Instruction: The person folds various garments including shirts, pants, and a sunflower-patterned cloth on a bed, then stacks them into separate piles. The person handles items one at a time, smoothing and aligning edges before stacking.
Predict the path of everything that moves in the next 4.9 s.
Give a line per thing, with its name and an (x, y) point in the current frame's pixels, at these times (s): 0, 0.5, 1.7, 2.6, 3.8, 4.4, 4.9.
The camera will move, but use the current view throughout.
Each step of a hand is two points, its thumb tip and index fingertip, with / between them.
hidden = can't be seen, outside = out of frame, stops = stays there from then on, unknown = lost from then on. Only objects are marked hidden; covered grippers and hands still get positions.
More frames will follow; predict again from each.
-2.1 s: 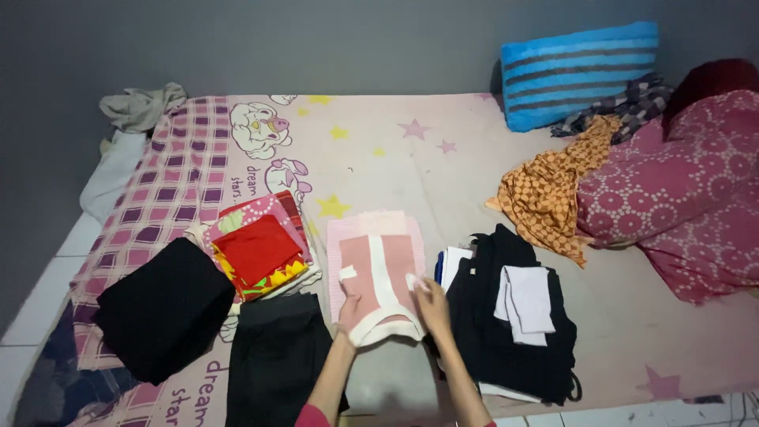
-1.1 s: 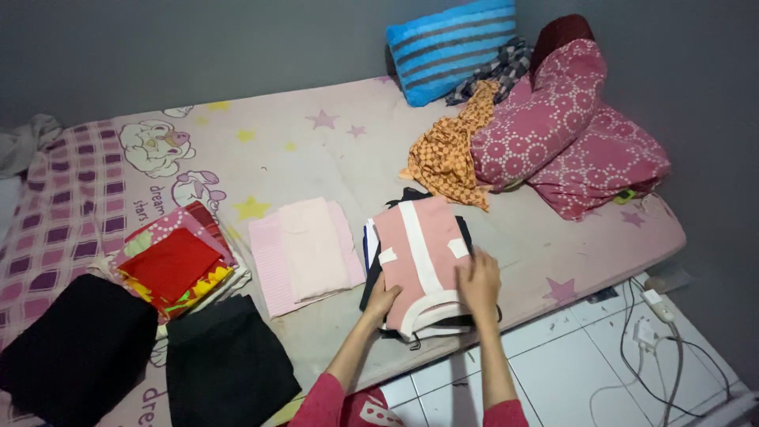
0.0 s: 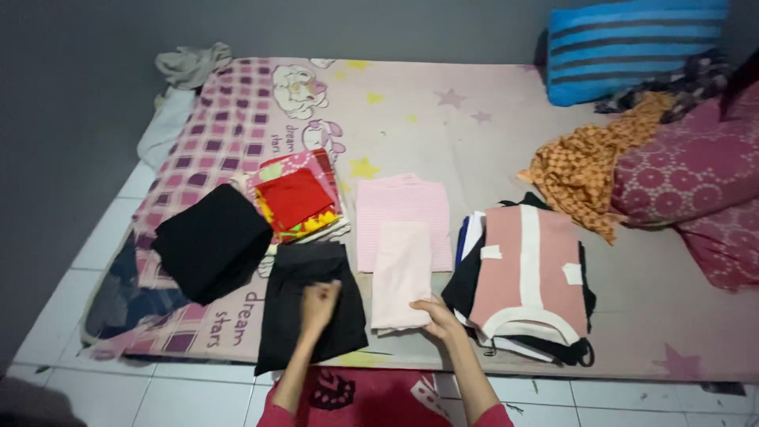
pink vest with white trim: (530, 273) (530, 273) (530, 273) (530, 273) (521, 270) (459, 220) (397, 220)
pale pink folded garment: (401, 275) (319, 272) (406, 217) (424, 207) (424, 207) (424, 207) hidden
black folded shorts: (311, 306) (304, 340) (369, 220) (379, 219) stops
left hand: (339, 289)/(333, 292) (278, 301)/(273, 301) (376, 235)/(350, 221) (377, 239)/(358, 220) (501, 279)/(497, 278) (432, 217)/(434, 215) (378, 248)/(370, 243)
right hand: (407, 302)/(411, 287) (332, 301)/(334, 279) (408, 232)/(432, 206) (409, 285)/(406, 263) (553, 290)/(555, 294) (499, 219)/(495, 220) (435, 243)/(437, 235)

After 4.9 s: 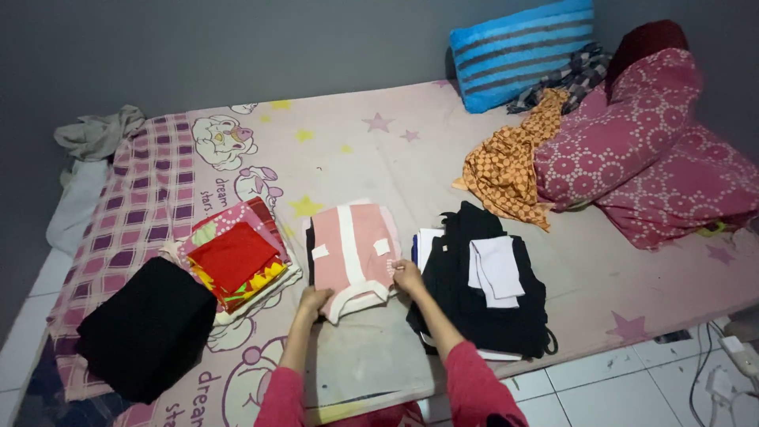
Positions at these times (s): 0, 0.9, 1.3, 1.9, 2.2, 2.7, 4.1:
small white folded cloth: (496, 269) (496, 269) (499, 271) (571, 306) (573, 324) stops
narrow folded black pants: (477, 231) (477, 231) (477, 231) (498, 276) (478, 333) (364, 259) (267, 372)
left hand: (339, 290)/(330, 287) (440, 300)/(435, 286) (457, 301)/(447, 291) (468, 297)/(452, 281) (430, 319)/(440, 312) (360, 282)/(329, 262) (396, 263)/(363, 252)
right hand: (394, 272)/(395, 263) (467, 323)/(483, 278) (477, 296)/(487, 276) (545, 318)/(548, 313) (488, 296)/(472, 293) (394, 216)/(389, 211) (371, 312)/(364, 290)

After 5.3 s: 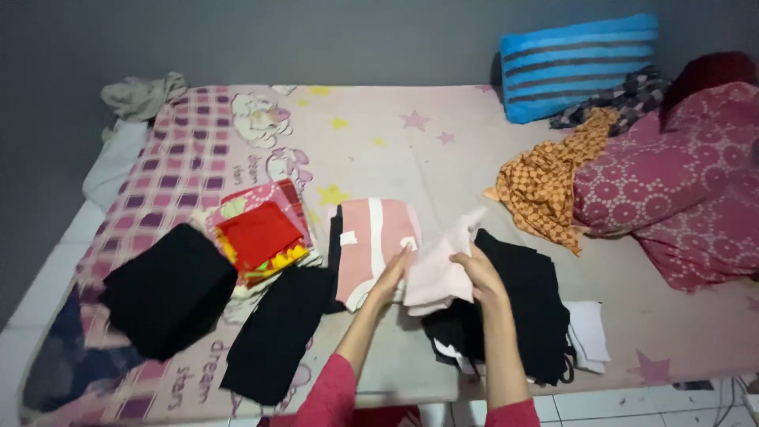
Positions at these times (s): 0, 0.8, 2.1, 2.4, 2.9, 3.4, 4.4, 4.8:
pale pink folded garment: (441, 268) (294, 323) (228, 330) stops
wide black trousers: (512, 302) (512, 302) (512, 302) (493, 296) (476, 316) (446, 321) (398, 314) (384, 316)
left hand: (417, 238)/(418, 247) (275, 338)/(261, 329) (415, 297)/(407, 300) (459, 284)/(451, 295) (433, 284)/(437, 296) (412, 281)/(401, 265) (349, 289)/(320, 259) (398, 272)/(378, 262)
right hand: (447, 255)/(457, 232) (305, 319)/(321, 315) (448, 311)/(457, 291) (460, 326)/(452, 299) (497, 336)/(529, 336) (402, 348)/(401, 327) (479, 291)/(504, 289) (471, 297)/(465, 290)

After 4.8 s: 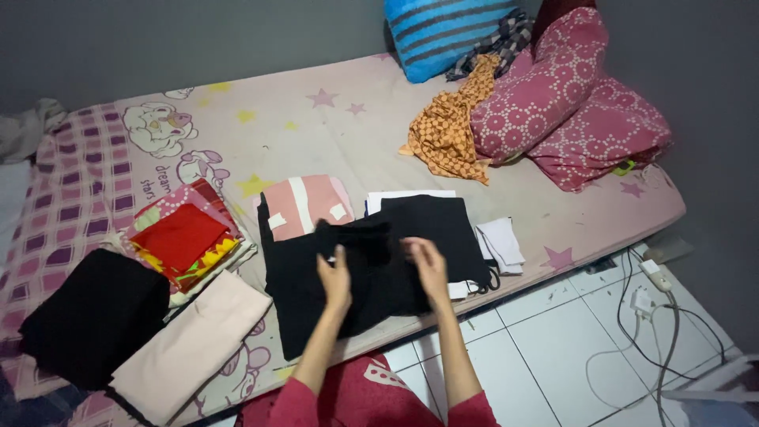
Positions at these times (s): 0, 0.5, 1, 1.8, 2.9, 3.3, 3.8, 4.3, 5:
wide black trousers: (338, 282) (324, 273) (326, 277) (348, 282) (347, 290) (338, 294) (390, 270) (384, 275) (309, 229)
left hand: (345, 243)/(325, 240) (231, 244)/(220, 241) (225, 222)/(216, 231) (337, 348)/(301, 303) (280, 292)/(270, 304) (269, 299)/(257, 290) (353, 270)/(338, 261) (376, 283)/(359, 272) (303, 267)/(275, 263)
right hand: (417, 247)/(411, 243) (417, 269)/(430, 266) (399, 314)/(394, 273) (430, 248)/(451, 250) (392, 264)/(379, 265) (421, 267)/(451, 261) (401, 244)/(407, 236) (415, 251)/(434, 249) (318, 266)/(315, 244)

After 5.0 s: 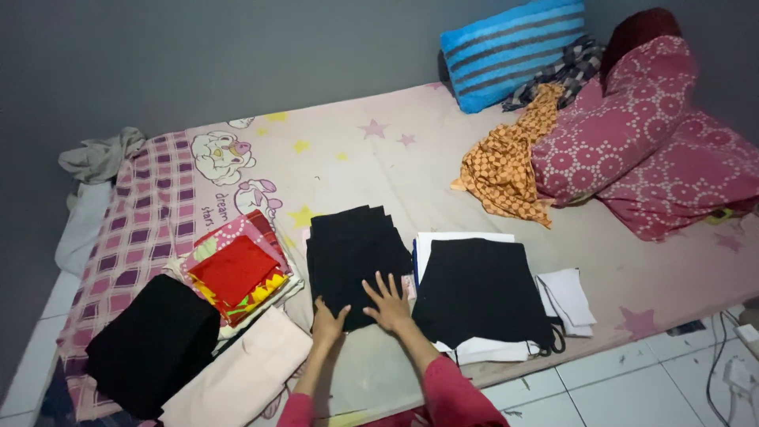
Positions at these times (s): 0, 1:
left hand: (347, 301)/(320, 293) (435, 288)/(418, 285)
right hand: (363, 303)/(361, 280) (511, 303)/(531, 299)

